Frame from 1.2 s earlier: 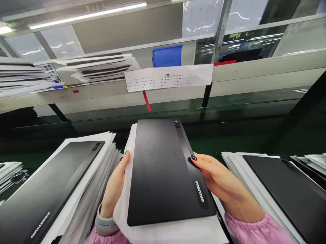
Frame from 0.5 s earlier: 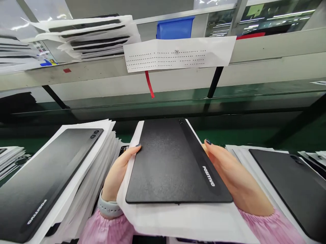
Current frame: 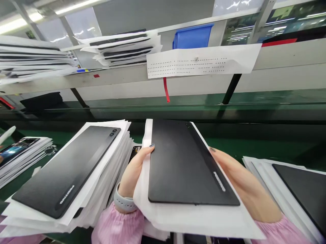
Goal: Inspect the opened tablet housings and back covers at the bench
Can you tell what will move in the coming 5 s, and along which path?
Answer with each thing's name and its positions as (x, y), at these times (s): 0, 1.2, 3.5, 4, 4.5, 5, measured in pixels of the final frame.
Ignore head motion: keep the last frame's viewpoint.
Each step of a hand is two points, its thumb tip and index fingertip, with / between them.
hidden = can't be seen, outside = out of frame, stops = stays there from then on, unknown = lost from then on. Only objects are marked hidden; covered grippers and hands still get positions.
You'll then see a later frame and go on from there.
black tablet housing: (182, 163) (203, 152) (198, 189) (198, 188) (181, 174) (183, 156)
white protective sheet: (188, 218) (182, 146) (193, 148) (193, 148) (140, 179) (173, 192)
left hand: (156, 146)/(168, 141) (184, 172)/(178, 168) unknown
right hand: (205, 149)/(197, 149) (225, 152)/(219, 141) (241, 181)/(290, 222) (241, 174)/(285, 212) (217, 169)/(223, 186) (221, 156)/(210, 140)

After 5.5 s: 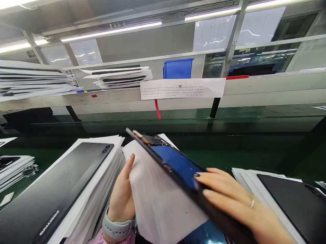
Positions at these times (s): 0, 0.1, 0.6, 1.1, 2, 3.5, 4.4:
black tablet housing: (171, 179) (171, 181) (159, 177) (158, 178) (167, 180) (205, 185) (201, 187)
white protective sheet: (160, 200) (140, 202) (126, 185) (126, 188) (129, 186) (162, 194) (151, 177)
left hand: (138, 159)/(155, 155) (138, 157)/(156, 154) (136, 169)/(144, 159) (135, 170)/(141, 160) (143, 172)/(150, 161) (158, 171)/(168, 165) (168, 188)/(165, 167)

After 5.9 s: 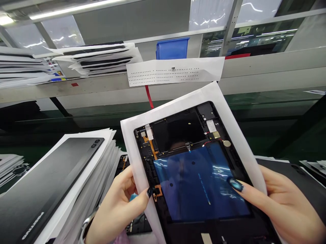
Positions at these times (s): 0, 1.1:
left hand: (163, 190)/(157, 176) (157, 182)/(157, 169)
right hand: (224, 188)/(219, 170) (222, 179)/(215, 168)

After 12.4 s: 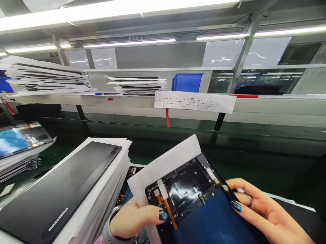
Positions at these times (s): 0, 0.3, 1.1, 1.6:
black tablet housing: (206, 220) (210, 216) (199, 211) (197, 209)
white protective sheet: (160, 168) (164, 158) (156, 213) (154, 208)
left hand: (165, 211)/(176, 214) (145, 177)/(167, 175) (154, 169)/(178, 173) (159, 165)/(186, 165)
right hand: (228, 194)/(220, 186) (230, 186)/(223, 180) (226, 184)/(219, 175) (218, 182)/(211, 176)

